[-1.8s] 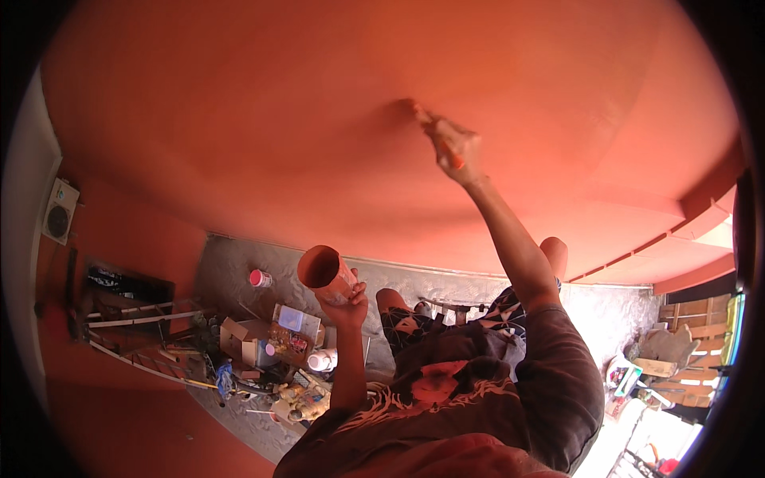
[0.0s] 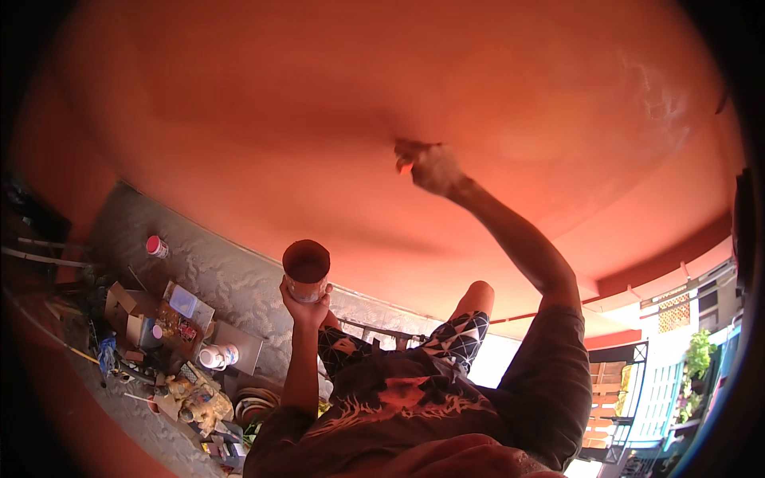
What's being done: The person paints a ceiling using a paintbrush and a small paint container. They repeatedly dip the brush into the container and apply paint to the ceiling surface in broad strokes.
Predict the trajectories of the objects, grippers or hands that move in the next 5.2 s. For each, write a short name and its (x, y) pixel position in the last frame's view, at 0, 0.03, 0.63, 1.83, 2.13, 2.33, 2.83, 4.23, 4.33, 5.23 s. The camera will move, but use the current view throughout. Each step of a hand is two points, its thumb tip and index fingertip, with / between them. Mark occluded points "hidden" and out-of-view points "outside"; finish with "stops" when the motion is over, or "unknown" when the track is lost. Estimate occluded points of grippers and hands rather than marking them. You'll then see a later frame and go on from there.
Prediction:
wooden-handled paintbrush: (405, 155) (416, 138) (444, 169) (436, 73) (388, 186) (429, 202) (511, 245) (436, 293) (434, 291) (457, 279)
small orange paint container: (306, 270) (307, 270) (309, 266) (322, 270) (330, 277) (336, 281) (405, 273) (399, 297) (397, 295) (418, 295)
left hand: (286, 275)/(306, 265) (285, 274)/(306, 264) (289, 269)/(309, 260) (299, 275)/(325, 262) (307, 282)/(333, 270) (314, 285)/(344, 273) (381, 267)/(411, 265) (371, 282)/(404, 270) (371, 282)/(403, 268) (386, 280)/(411, 274)
right hand: (419, 157)/(404, 154) (428, 143)/(412, 139) (446, 173)/(440, 168) (431, 74)/(422, 70) (388, 191)/(383, 185) (419, 200)/(421, 197) (518, 244)/(518, 235) (425, 303)/(433, 298) (424, 302)/(433, 297) (456, 283)/(459, 271)

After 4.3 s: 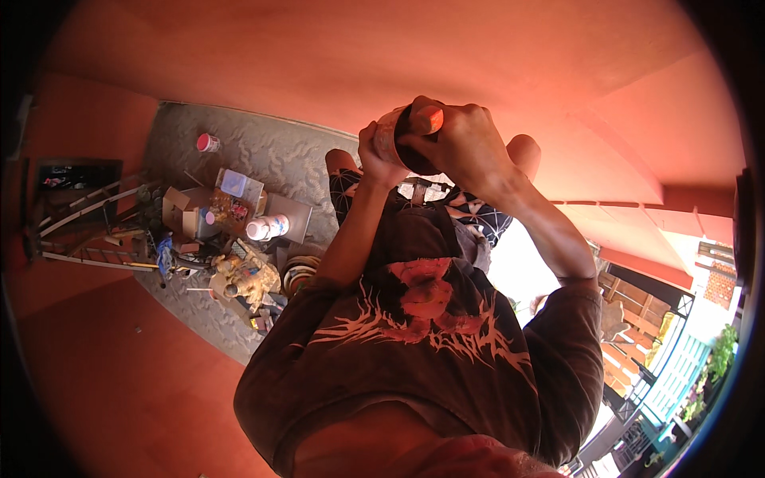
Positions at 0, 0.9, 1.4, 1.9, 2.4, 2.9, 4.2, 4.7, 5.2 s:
wooden-handled paintbrush: (424, 123) (454, 106) (473, 117) (493, 137) (489, 120) (468, 94) (483, 91) (483, 91) (549, 65)
small orange paint container: (402, 139) (428, 139) (435, 134) (440, 145) (437, 136) (432, 128) (413, 99) (404, 98) (388, 98)
left hand: (367, 122)/(408, 106) (386, 120)/(417, 112) (386, 115)/(427, 105) (395, 119)/(430, 111) (393, 120)/(430, 116) (388, 118)/(421, 111) (373, 95)/(418, 92) (367, 95)/(407, 89) (357, 100)/(399, 91)
right hand: (411, 138)/(423, 131) (452, 112)/(457, 95) (465, 139)/(466, 129) (497, 157)/(491, 149) (485, 130)/(492, 129) (461, 105)/(457, 89) (514, 85)/(504, 84) (500, 91)/(495, 86) (564, 76)/(556, 66)

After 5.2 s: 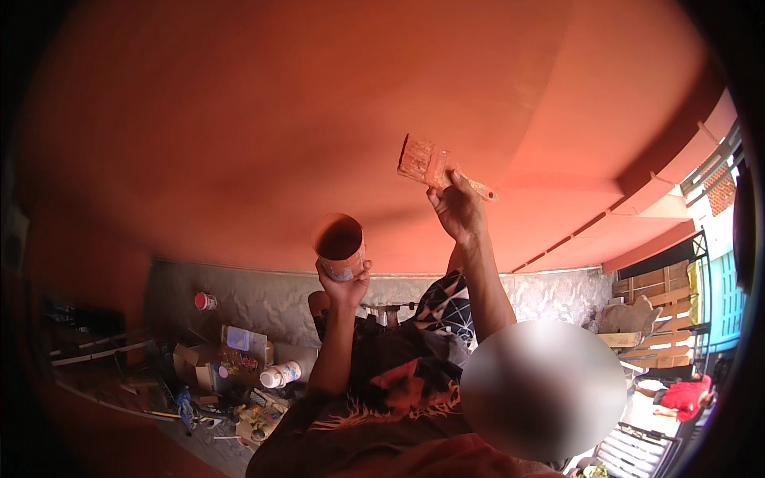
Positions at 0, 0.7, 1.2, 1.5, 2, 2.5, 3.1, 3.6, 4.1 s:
wooden-handled paintbrush: (443, 171) (437, 119) (519, 119) (436, 119) (547, 110) (553, 69) (536, 51) (416, 52) (362, 87)
small orange paint container: (341, 247) (299, 265) (310, 255) (302, 256) (301, 258) (293, 262) (298, 259) (290, 260) (289, 263)
left hand: (318, 256)/(347, 238) (285, 273)/(312, 256) (297, 262)/(324, 247) (290, 263)/(317, 248) (289, 267)/(316, 251) (282, 273)/(307, 253) (286, 268)/(313, 251) (279, 271)/(304, 252) (278, 274)/(303, 256)
right hand: (459, 172)/(450, 168) (425, 117)/(430, 103) (514, 115)/(519, 107) (433, 118)/(439, 94) (543, 94)/(551, 89) (546, 54)/(550, 49) (529, 38)/(533, 31) (404, 44)/(394, 33) (364, 83)/(349, 71)

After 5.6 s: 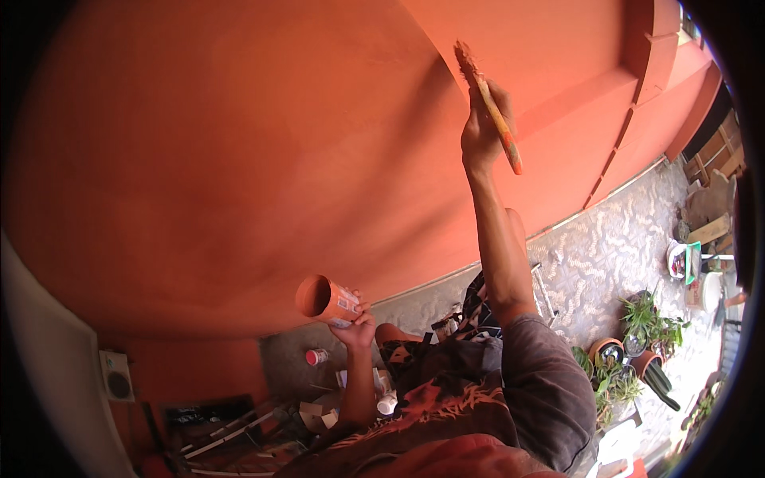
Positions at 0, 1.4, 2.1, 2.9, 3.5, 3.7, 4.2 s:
wooden-handled paintbrush: (485, 99) (399, 11) (450, 106) (469, 125) (460, 89) (411, 191) (444, 135)
right hand: (472, 88)/(475, 79) (410, 12)/(374, 19) (450, 106)/(432, 113) (475, 127)/(455, 124) (457, 79)/(444, 62) (412, 188)/(399, 180) (438, 123)/(443, 114)

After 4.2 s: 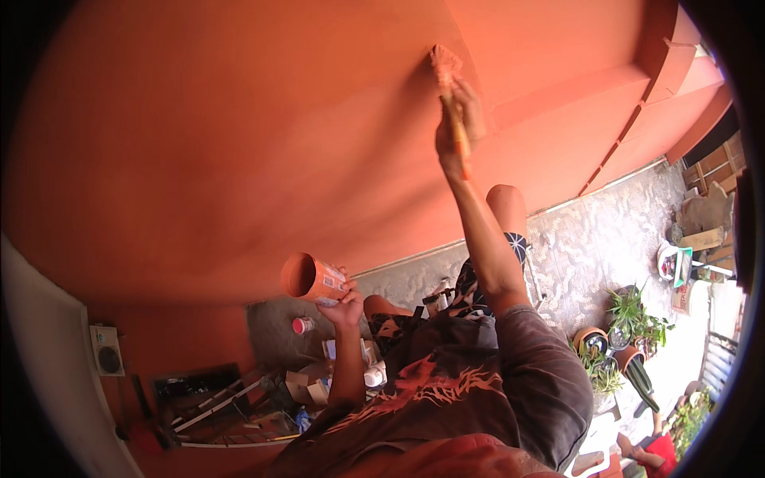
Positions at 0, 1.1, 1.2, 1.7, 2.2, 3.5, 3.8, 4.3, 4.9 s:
wooden-handled paintbrush: (452, 105) (450, 96) (473, 94) (391, 111) (334, 176) (333, 142) (365, 82) (325, 74) (352, 64)
small orange paint container: (313, 278) (318, 291) (318, 295) (318, 297) (323, 296) (327, 305) stops
left hand: (313, 290)/(330, 265) (319, 300)/(332, 277) (318, 302)/(331, 280) (316, 307)/(329, 282) (323, 306)/(334, 283) (324, 313)/(334, 290) stops
right hand: (447, 93)/(452, 85) (438, 93)/(443, 86) (459, 86)/(467, 80) (381, 110)/(383, 103) (330, 170)/(319, 168) (333, 145)/(324, 143) (347, 77)/(339, 68) (315, 68)/(306, 64) (330, 68)/(331, 60)

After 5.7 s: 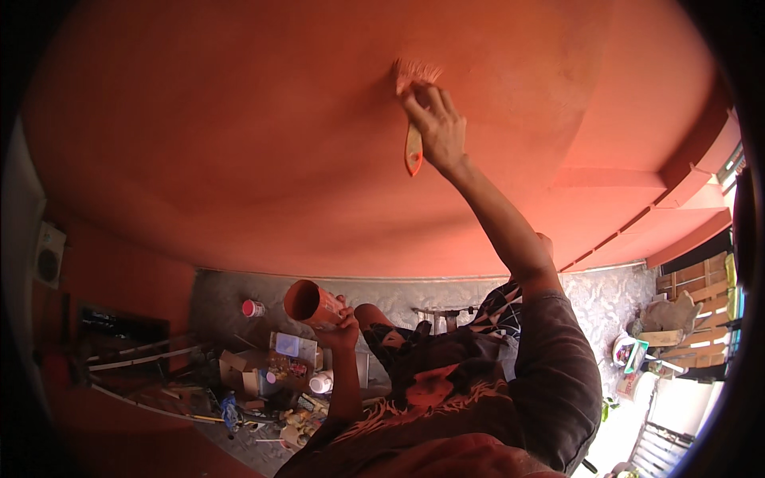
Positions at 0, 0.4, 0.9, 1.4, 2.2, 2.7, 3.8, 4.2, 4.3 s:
wooden-handled paintbrush: (415, 112) (423, 50) (404, 76) (389, 158) (411, 132) (440, 128) (638, 53) (545, 153) (508, 192)
small orange paint container: (313, 305) (314, 308) (315, 309) (313, 306) (318, 297) (319, 301) (332, 290) (361, 287) (370, 286)
left hand: (307, 317)/(327, 293) (309, 320)/(328, 297) (308, 321)/(328, 297) (307, 318)/(328, 294) (312, 310)/(333, 286) (314, 314)/(334, 289) (326, 305)/(350, 280) (347, 295)/(376, 277) (354, 294)/(384, 276)
right hand: (418, 113)/(405, 100) (418, 50)/(404, 33) (411, 83)/(397, 75) (399, 151)/(383, 140) (422, 126)/(414, 114) (443, 123)/(433, 111) (628, 41)/(626, 27) (538, 146)/(541, 137) (501, 186)/(505, 179)

